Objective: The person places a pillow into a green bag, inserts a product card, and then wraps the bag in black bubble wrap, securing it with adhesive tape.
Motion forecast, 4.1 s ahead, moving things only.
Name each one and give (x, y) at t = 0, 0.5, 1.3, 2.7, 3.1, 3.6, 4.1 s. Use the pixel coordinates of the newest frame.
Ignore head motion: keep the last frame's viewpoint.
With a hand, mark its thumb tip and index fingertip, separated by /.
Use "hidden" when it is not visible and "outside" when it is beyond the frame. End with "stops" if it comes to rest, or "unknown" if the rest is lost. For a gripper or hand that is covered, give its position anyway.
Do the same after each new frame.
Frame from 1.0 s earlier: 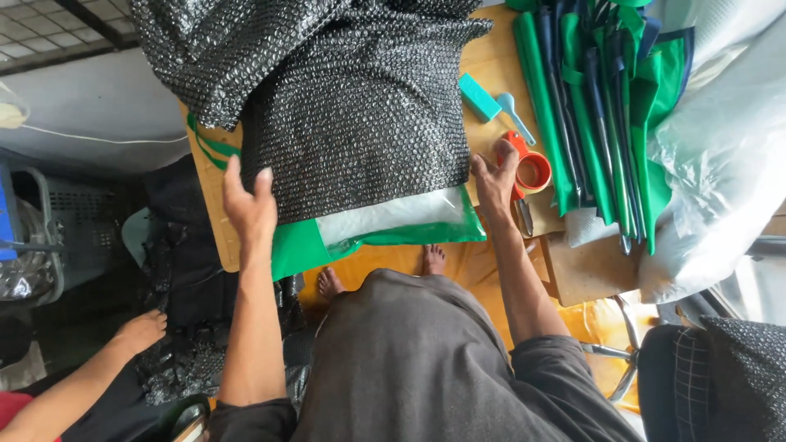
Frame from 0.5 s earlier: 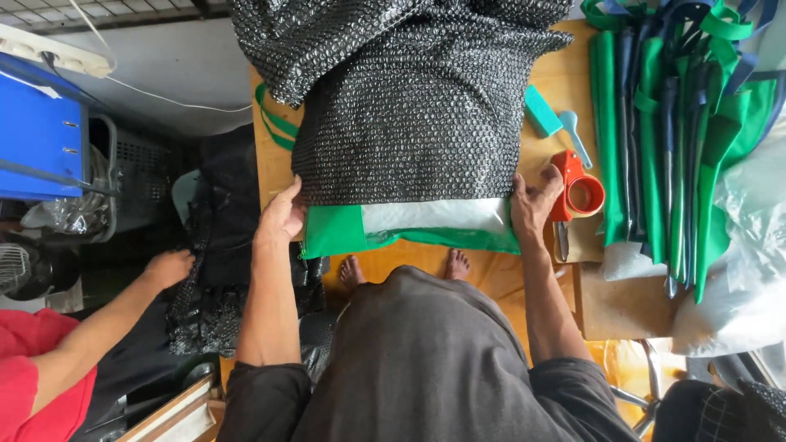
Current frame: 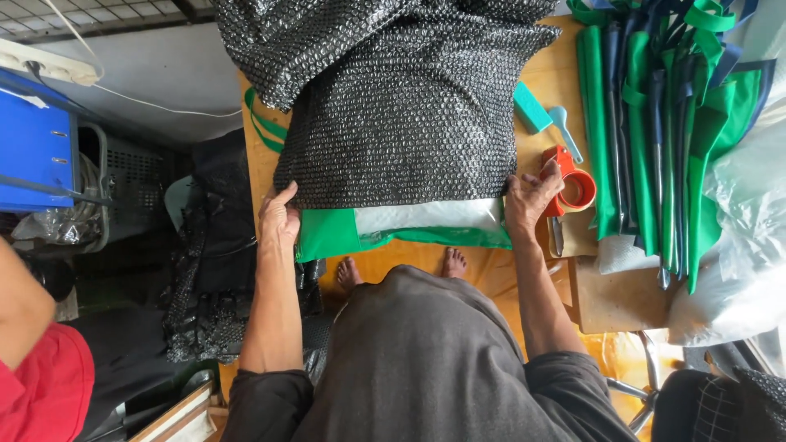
left hand: (300, 175)/(283, 170) (296, 177)/(271, 173) (376, 172)/(375, 148) (385, 192)/(391, 153) (377, 184)/(386, 156) stops
right hand: (513, 176)/(554, 160) (519, 173)/(564, 156) (515, 174)/(554, 155) (379, 217)/(382, 211) (371, 214)/(374, 208) (373, 210)/(374, 204) (373, 207)/(374, 202)

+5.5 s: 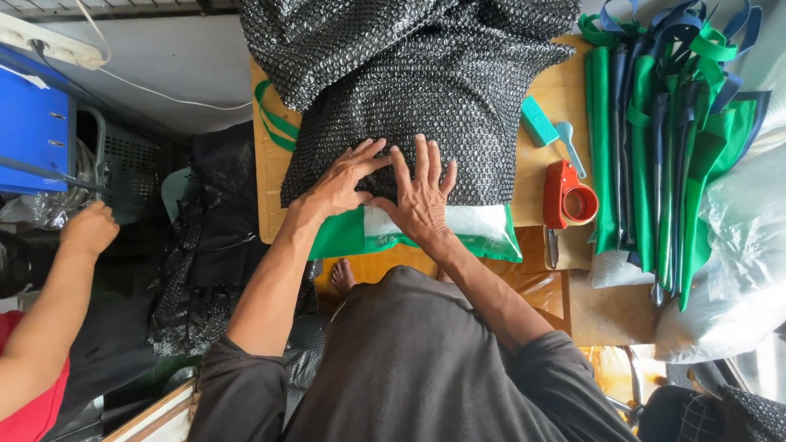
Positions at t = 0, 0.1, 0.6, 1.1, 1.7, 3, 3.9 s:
left hand: (374, 200)/(396, 157) (372, 199)/(395, 159) (371, 196)/(394, 160) (373, 194)/(391, 161) (376, 197)/(348, 145) (374, 205)/(357, 163) (373, 204)/(348, 159)
right hand: (375, 202)/(398, 148) (376, 201)/(400, 149) (377, 216)/(400, 148) (364, 222)/(388, 153) (382, 204)/(416, 142) (407, 197)/(445, 150) (374, 208)/(409, 147)

